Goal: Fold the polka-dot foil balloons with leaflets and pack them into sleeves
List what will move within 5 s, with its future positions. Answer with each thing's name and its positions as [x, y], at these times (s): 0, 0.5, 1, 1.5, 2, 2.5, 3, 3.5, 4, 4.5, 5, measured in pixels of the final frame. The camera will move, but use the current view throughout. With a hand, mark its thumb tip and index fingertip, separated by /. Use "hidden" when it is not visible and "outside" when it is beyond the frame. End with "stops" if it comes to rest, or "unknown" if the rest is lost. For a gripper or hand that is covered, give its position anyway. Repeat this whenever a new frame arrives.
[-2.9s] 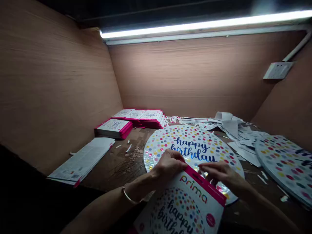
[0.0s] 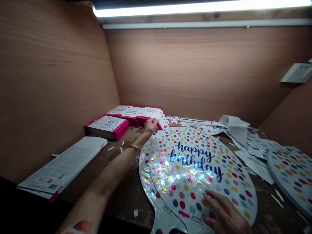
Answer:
polka-dot foil balloon: [200, 168] [201, 170] [201, 169] [203, 167] [200, 168] [200, 151] [196, 149] [196, 148] [203, 150] [198, 148] [198, 150]
left hand: [162, 123]/[162, 124] [184, 189]/[188, 175] [186, 185]/[185, 191] [189, 180]/[185, 186] [192, 186]/[193, 189] outside/[204, 211] [168, 152]/[174, 139] [164, 143]/[162, 136] [166, 144]/[161, 145] [161, 138]/[160, 142] [159, 142]/[159, 143]
right hand: [210, 220]/[203, 198] [195, 215]/[192, 213] [196, 188]/[203, 203] [211, 199]/[200, 193] [206, 184]/[204, 191] [200, 133]/[201, 133] [194, 132]/[196, 132] [200, 125]/[200, 128] [238, 162]/[239, 167] [239, 159]/[241, 167] [241, 167]/[236, 165]

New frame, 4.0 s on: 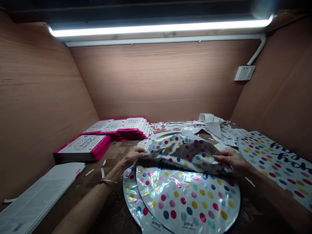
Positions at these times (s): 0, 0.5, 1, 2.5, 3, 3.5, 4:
polka-dot foil balloon: [184, 153] [181, 151] [183, 152] [197, 166] [203, 194] [191, 185] [191, 187]
left hand: [150, 155]/[145, 157] [145, 149]/[145, 154] [144, 153]/[145, 154] [144, 154]/[146, 152] outside unknown
right hand: [214, 157]/[217, 162] [216, 154]/[219, 160] [221, 160]/[217, 159] [268, 230]/[251, 219] unknown

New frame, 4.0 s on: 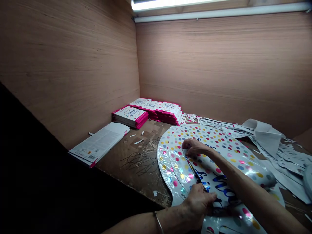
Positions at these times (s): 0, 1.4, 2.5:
polka-dot foil balloon: [227, 182] [230, 182] [213, 170]
left hand: [222, 197]/[218, 188] [214, 196]/[218, 175] [195, 166]/[193, 167]
right hand: [188, 155]/[184, 150] [213, 184]/[201, 170] [244, 157]/[246, 143]

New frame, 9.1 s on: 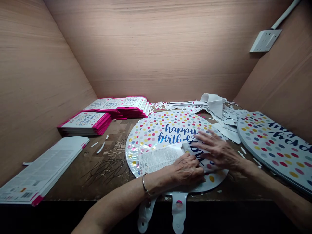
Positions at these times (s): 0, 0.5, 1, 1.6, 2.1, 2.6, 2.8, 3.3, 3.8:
polka-dot foil balloon: [202, 155] [197, 158] [189, 156] [187, 154] [186, 159] [182, 159] [180, 159] hidden hidden
pink and white balloon sleeve: [163, 160] [161, 157] [153, 147] [156, 152] [155, 155] stops
left hand: [205, 181]/[198, 174] [201, 182]/[199, 173] [179, 166]/[183, 165] [190, 167]/[189, 168] [142, 153]/[140, 143] [144, 156]/[141, 144] [144, 156]/[141, 144] [144, 154]/[145, 143] [149, 155]/[146, 143]
right hand: [203, 154]/[196, 145] [186, 170]/[178, 155] [175, 167]/[170, 155] [174, 164]/[169, 154] [171, 170]/[164, 163] unknown

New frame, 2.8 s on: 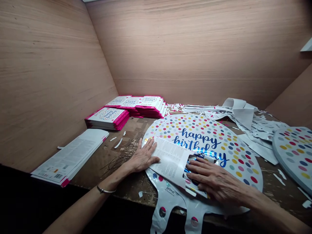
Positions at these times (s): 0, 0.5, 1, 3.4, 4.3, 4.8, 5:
pink and white balloon sleeve: [169, 161] [169, 159] [170, 161] [207, 172] [207, 167] stops
left hand: [160, 158]/[157, 144] [160, 156]/[160, 143] [165, 158]/[161, 144] [208, 199]/[207, 192] [204, 184]/[198, 187] [204, 204]/[201, 206] [202, 190]/[199, 196]

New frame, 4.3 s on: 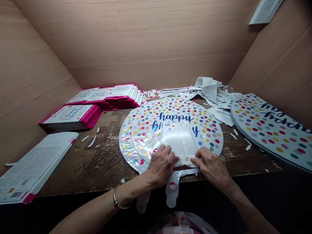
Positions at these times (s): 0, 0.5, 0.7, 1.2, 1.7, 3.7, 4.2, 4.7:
pink and white balloon sleeve: [179, 143] [180, 145] [180, 144] [183, 152] [185, 155] [147, 146] [75, 94] [93, 93]
left hand: [177, 157]/[174, 161] [178, 173]/[176, 175] [176, 163]/[174, 168] [182, 184]/[181, 162] [182, 179]/[186, 177] [144, 163]/[150, 147] [84, 99]/[92, 96] [122, 111]/[124, 103]
right hand: [194, 156]/[198, 161] [198, 170]/[191, 169] [195, 162]/[194, 166] [191, 175]/[186, 169] [210, 182]/[196, 171] [165, 131]/[167, 139] unknown

